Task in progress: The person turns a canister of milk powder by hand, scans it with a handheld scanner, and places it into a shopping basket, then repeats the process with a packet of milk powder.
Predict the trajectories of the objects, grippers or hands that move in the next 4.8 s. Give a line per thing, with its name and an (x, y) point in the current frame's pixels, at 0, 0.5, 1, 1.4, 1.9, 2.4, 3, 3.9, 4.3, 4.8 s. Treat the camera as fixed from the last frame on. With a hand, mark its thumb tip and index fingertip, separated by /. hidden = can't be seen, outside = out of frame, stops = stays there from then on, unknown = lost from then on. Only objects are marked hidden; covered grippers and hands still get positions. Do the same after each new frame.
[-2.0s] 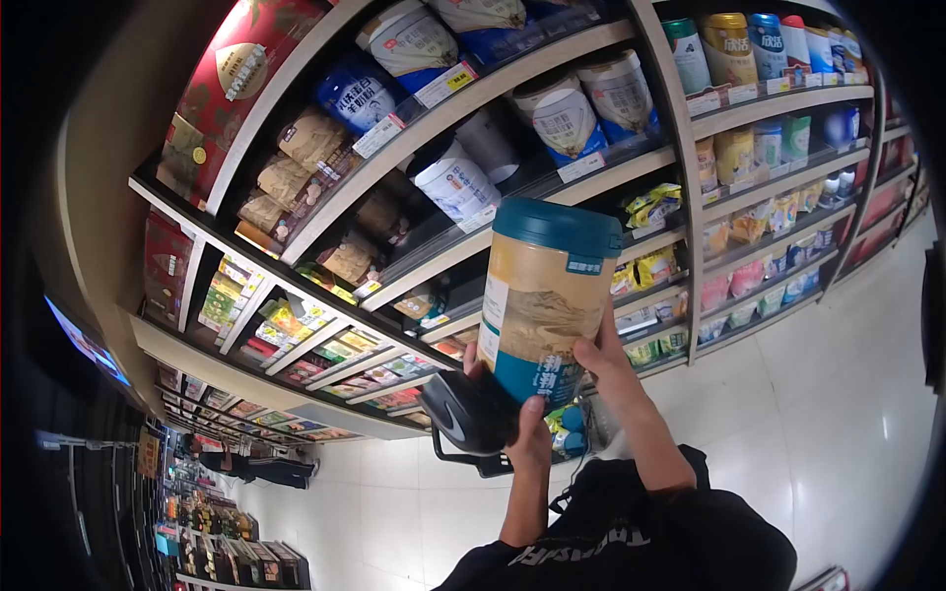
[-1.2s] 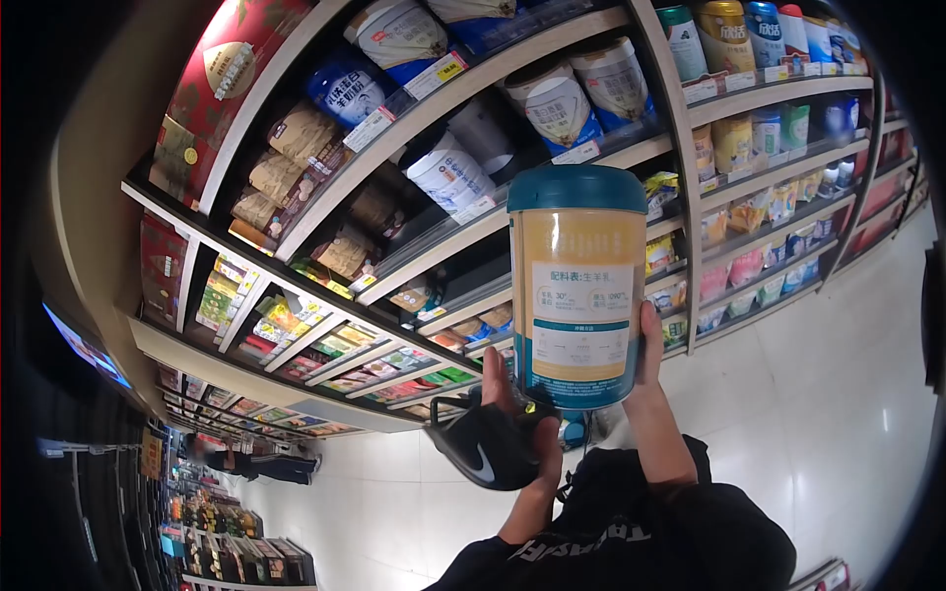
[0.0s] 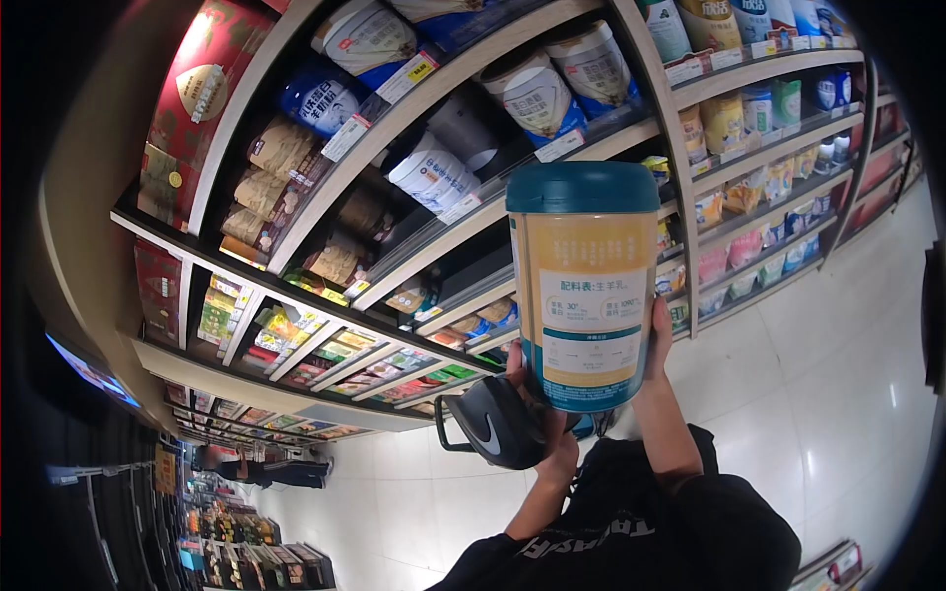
teal and tan milk powder canister: (584, 285) (587, 276) (589, 278) (585, 282) (580, 294) (522, 297) (556, 282) (562, 276) (570, 274) (570, 276)
black handheld barcode scanner: (495, 423) (497, 417) (499, 419) (497, 422) (496, 389) (478, 411) (492, 402) (495, 400) (500, 400) (503, 399)
left hand: (564, 406)/(516, 357) (567, 398)/(513, 350) (569, 396)/(514, 352) (562, 401)/(511, 356) (528, 382)/(524, 351) (526, 377)/(476, 363) (534, 374)/(505, 353) (547, 377)/(502, 353) stops
right hand: (665, 298)/(613, 279) (668, 288)/(612, 268) (669, 290)/(617, 270) (662, 290)/(609, 270) (623, 283)/(578, 277) (587, 277)/(553, 274) (623, 263)/(587, 256) (627, 263)/(594, 250) (634, 262)/(599, 248) (633, 259)/(605, 251)

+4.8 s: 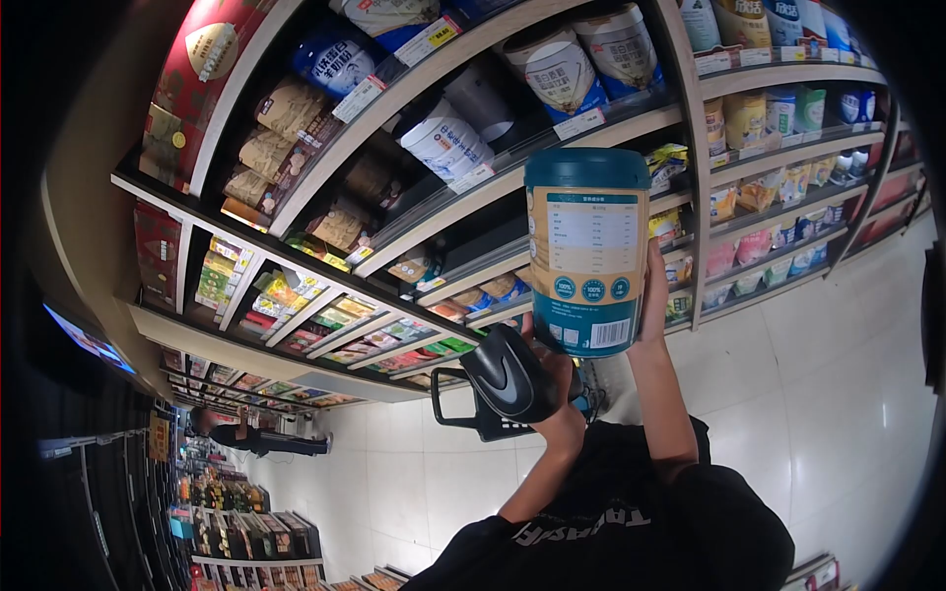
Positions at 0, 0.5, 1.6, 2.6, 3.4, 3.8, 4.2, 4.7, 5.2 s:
teal and tan milk powder canister: (587, 253) (586, 251) hidden (587, 251) (539, 269) (450, 294) (457, 295) (478, 248) (487, 222)
black handheld barcode scanner: (508, 375) (516, 369) (586, 384) (495, 359) (478, 352) (424, 365) (430, 358) (388, 382) (390, 420)
left hand: (563, 356)/(516, 326) (569, 350)/(521, 323) (614, 407)/(602, 388) (516, 358)/(530, 340) (482, 352)/(507, 328) (448, 355)/(435, 342) (453, 356)/(436, 348) (403, 375)/(395, 370) (402, 408)/(399, 411)

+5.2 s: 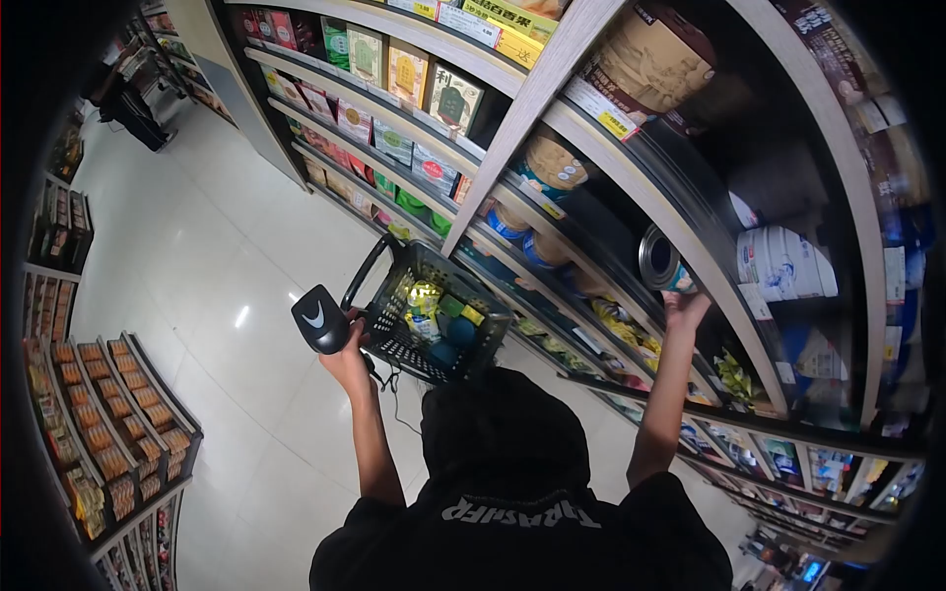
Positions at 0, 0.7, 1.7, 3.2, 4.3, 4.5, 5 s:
teal and tan milk powder canister: (442, 355) (442, 355) (442, 355) (427, 330) (440, 319) (452, 326) (584, 383)
black handheld barcode scanner: (321, 321) (341, 342) (351, 392) (421, 397) (413, 395) (393, 365) (457, 336)
left hand: (359, 322)/(343, 311) (375, 339)/(359, 331) (382, 381)/(367, 379) (422, 407)/(415, 403) (417, 410)/(408, 409) (406, 383)/(402, 387) (464, 353)/(481, 345)
right hand: (714, 273)/(695, 260) (667, 209)/(664, 205) (667, 208)/(665, 204) (436, 355)/(426, 344) (463, 352)/(481, 307) (490, 356)/(512, 306) (650, 366)/(629, 339)

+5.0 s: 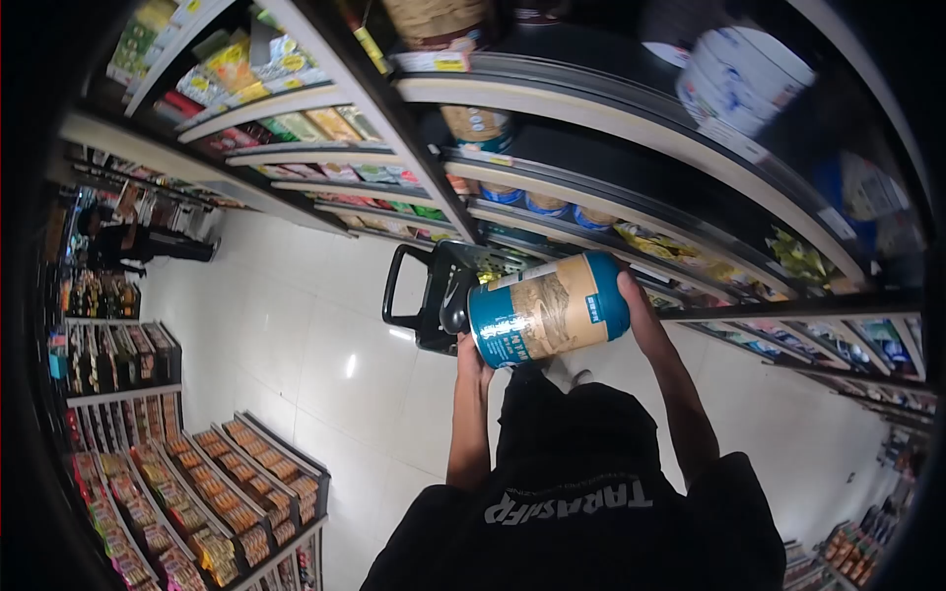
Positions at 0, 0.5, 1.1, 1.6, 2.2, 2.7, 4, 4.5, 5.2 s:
teal and tan milk powder canister: (547, 310) (777, 325) (834, 382) (830, 411) (818, 414) (821, 419) (818, 438) (827, 454) (819, 440)
black handheld barcode scanner: (458, 309) (543, 326) (733, 366) (722, 441) (712, 467) (721, 460) (744, 454) (722, 526) (716, 507)
left hand: (470, 321)/(486, 310) (654, 326)/(675, 311) (737, 397)/(744, 365) (732, 454)/(736, 414) (723, 475)/(727, 438) (727, 470)/(732, 440) (749, 464)/(761, 435) (761, 507)/(757, 475) (747, 498)/(745, 464)
right hand: (625, 268)/(608, 249) (860, 372)/(844, 296) (841, 422)/(832, 360) (843, 438)/(833, 386) (838, 429)/(828, 388) (839, 433)/(831, 391) (825, 417)/(823, 385) (824, 453)/(818, 385) (827, 413)/(816, 384)

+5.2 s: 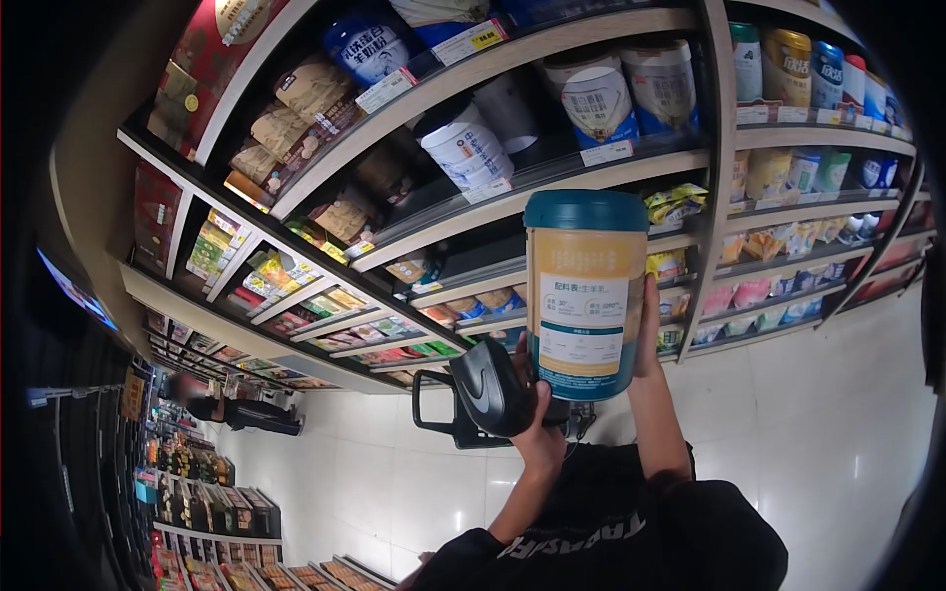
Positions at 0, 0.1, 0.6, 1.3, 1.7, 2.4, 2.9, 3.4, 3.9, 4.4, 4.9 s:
teal and tan milk powder canister: (585, 294) (588, 294) (597, 292) (598, 289) (597, 287) (591, 285) (581, 278) (629, 270) (635, 271) stops
black handheld barcode scanner: (491, 389) (494, 388) (504, 384) (507, 380) (509, 374) (513, 357) (509, 375) (536, 382) (543, 384) (552, 389) (544, 392)
left hand: (545, 382)/(515, 353) (548, 382)/(518, 351) (555, 383)/(525, 354) (557, 380)/(528, 353) (556, 376)/(532, 351) (536, 359)/(550, 337) (576, 370)/(521, 338) (591, 376)/(547, 340) (598, 379)/(557, 339) (606, 386)/(560, 342) (601, 391)/(572, 355)
right hand: (647, 275)/(599, 266) (650, 274)/(603, 263) (659, 273)/(616, 258) (661, 271)/(617, 258) (658, 268)/(620, 255) (652, 264)/(612, 257) (637, 280)/(612, 255) (687, 269)/(649, 247) (692, 271)/(658, 247) (700, 274)/(664, 251) (697, 277)/(664, 254)

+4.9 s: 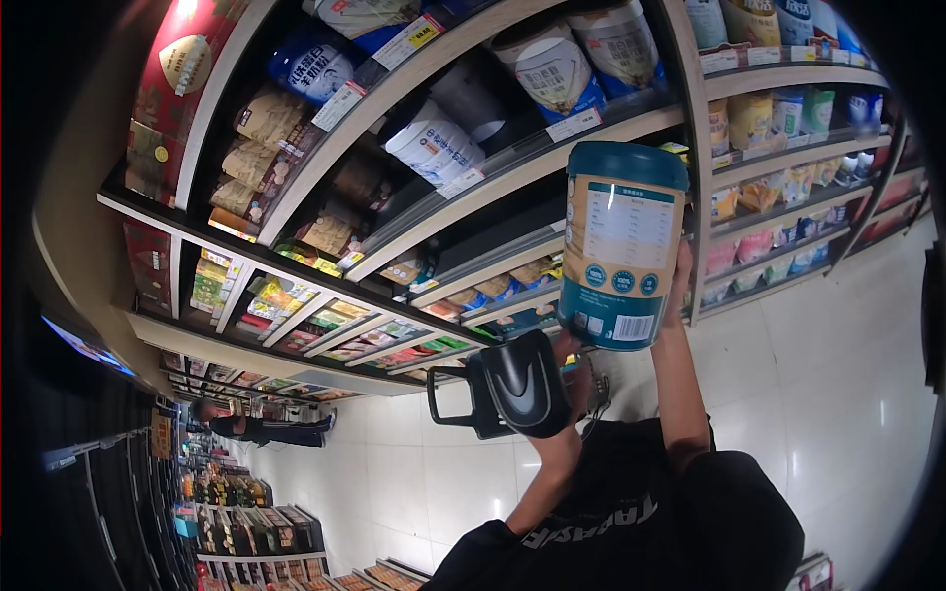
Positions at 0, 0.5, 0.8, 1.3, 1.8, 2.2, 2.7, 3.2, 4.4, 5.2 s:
teal and tan milk powder canister: (622, 247) (613, 241) (610, 245) (592, 255) (518, 277) (476, 313) (495, 290) (478, 328) (481, 244) (483, 214)
black handheld barcode scanner: (528, 384) (596, 395) (587, 394) (511, 380) (473, 368) (466, 376) (469, 365) (461, 385) (398, 435) (394, 430)
left hand: (588, 376)/(552, 343) (629, 419)/(609, 386) (622, 413)/(605, 390) (565, 380)/(528, 347) (501, 364)/(508, 337) (478, 367)/(499, 334) (467, 369)/(502, 335) (477, 384)/(494, 352) (405, 430)/(411, 417) (398, 423)/(406, 416)
right hand: (682, 241)/(644, 222) (662, 240)/(634, 227) (661, 244)/(630, 229) (646, 251)/(612, 233) (566, 278)/(577, 229) (531, 334)/(530, 254) (497, 347)/(542, 246) (509, 362)/(520, 263) (481, 214)/(484, 227) (478, 184)/(481, 185)

